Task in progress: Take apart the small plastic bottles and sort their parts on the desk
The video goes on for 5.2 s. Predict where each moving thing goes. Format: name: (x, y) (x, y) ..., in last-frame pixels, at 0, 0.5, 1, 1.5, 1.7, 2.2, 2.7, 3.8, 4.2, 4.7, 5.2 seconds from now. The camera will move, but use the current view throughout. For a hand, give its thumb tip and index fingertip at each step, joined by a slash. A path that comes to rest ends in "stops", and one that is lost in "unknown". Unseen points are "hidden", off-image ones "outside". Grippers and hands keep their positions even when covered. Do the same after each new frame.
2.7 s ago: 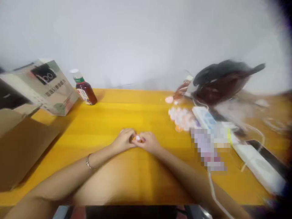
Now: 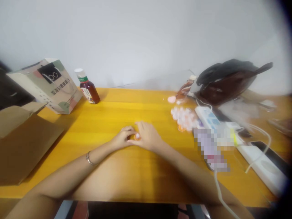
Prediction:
clear plastic cap: (137, 135) (138, 135) (137, 135) (138, 135) (137, 135) (137, 135) (158, 112) (158, 106) stops
right hand: (132, 138)/(136, 128) (134, 136)/(138, 128) (137, 137)/(137, 133) (136, 140)/(136, 131) (136, 137)/(138, 133) (136, 137)/(137, 135) (156, 112)/(158, 112) (138, 138)/(138, 136) (139, 138)/(138, 138) stops

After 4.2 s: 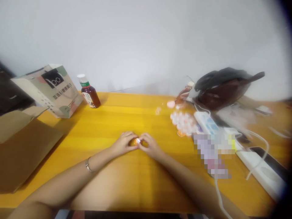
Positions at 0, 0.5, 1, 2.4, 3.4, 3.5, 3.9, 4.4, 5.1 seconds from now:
orange round plastic lid: (137, 142) (136, 145) (136, 146) (137, 158) stops
white plastic nozzle tip: (138, 141) (138, 144) (138, 144) (139, 133) (138, 134) (138, 134) (139, 137) (140, 138) (141, 133)
white plastic collar: hidden hidden hidden (140, 139) (138, 136) (138, 137) (139, 139) (139, 140) (136, 133)
left hand: (139, 146)/(139, 139) (139, 149)/(135, 144) (138, 149)/(135, 144) (137, 136)/(139, 131) (137, 137)/(139, 132) (137, 137)/(140, 132) (136, 139)/(140, 135) (138, 141)/(141, 137) (136, 136)/(138, 131)
right hand: (138, 143)/(138, 143) (139, 145)/(136, 144) (139, 144)/(137, 144) (140, 135)/(139, 134) (140, 134)/(139, 134) (139, 135)/(138, 134) (140, 135)/(138, 136) (139, 136)/(137, 137) (143, 131)/(141, 132)

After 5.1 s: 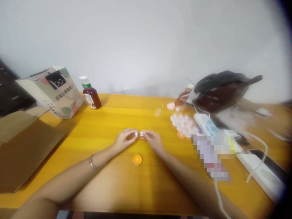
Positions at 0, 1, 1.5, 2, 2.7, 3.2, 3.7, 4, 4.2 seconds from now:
white plastic nozzle tip: (141, 134) (141, 125) (141, 125) (141, 125) (142, 134) hidden hidden hidden hidden
right hand: (143, 132)/(142, 133) (147, 125)/(144, 125) (139, 136)/(139, 136) (144, 131)/(142, 133) (145, 137)/(140, 131) (140, 137)/(138, 137) (141, 137)/(140, 134) (141, 137)/(140, 136) (142, 137)/(141, 136)

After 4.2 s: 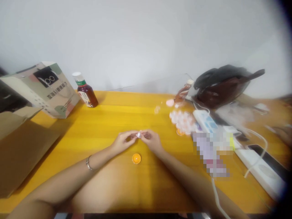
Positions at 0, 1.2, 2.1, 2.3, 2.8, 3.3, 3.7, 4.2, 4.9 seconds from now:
white plastic collar: (139, 135) (137, 138) (133, 132) (134, 132) (139, 134) (142, 135) stops
small white plastic insert: hidden (141, 134) (144, 135) (143, 136) (141, 136) (161, 128) (162, 131) stops
left hand: (136, 139)/(139, 133) (136, 141)/(139, 134) (134, 135)/(134, 130) (134, 135)/(134, 131) (136, 138)/(138, 136) (134, 135)/(137, 133) (134, 140)/(140, 138) (135, 156)/(140, 144) (136, 162)/(137, 151)
right hand: (140, 136)/(140, 135) (139, 138)/(141, 138) (145, 134)/(146, 135) (143, 135)/(143, 135) (141, 136)/(140, 133) (160, 127)/(161, 127) (162, 129)/(161, 130) (161, 123)/(160, 129) (139, 164)/(141, 152)

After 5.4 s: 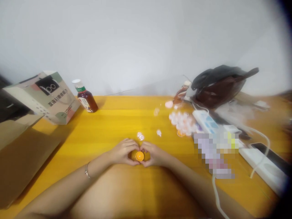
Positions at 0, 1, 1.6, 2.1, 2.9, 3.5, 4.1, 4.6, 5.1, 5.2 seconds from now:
orange round plastic lid: (140, 156) (134, 122) stops
tiny white plastic piece: hidden hidden hidden hidden (135, 152) (122, 140) (119, 139) stops
left hand: (138, 163)/(140, 152) (134, 125)/(133, 120) (136, 155)/(137, 153) (138, 156)/(138, 153) (137, 153)/(136, 152) (124, 140)/(123, 141) (136, 150)/(138, 150) (140, 151)/(140, 150) stops
right hand: (142, 161)/(142, 154) (142, 159)/(139, 153) (140, 156)/(142, 152) (140, 156)/(141, 152) (137, 157)/(140, 152) (138, 156)/(141, 151) (138, 156)/(140, 151) (137, 158)/(140, 151) (137, 155)/(141, 152) (137, 155)/(141, 152)

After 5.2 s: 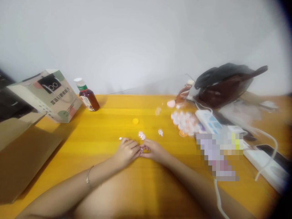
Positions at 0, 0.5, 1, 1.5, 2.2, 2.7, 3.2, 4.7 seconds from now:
left hand: (141, 150)/(140, 149) (141, 150)/(141, 150) (141, 148)/(141, 150) (114, 138)/(114, 138) (135, 150)/(136, 149) (135, 149)/(138, 148) (135, 150)/(137, 150) (123, 134)/(122, 135)

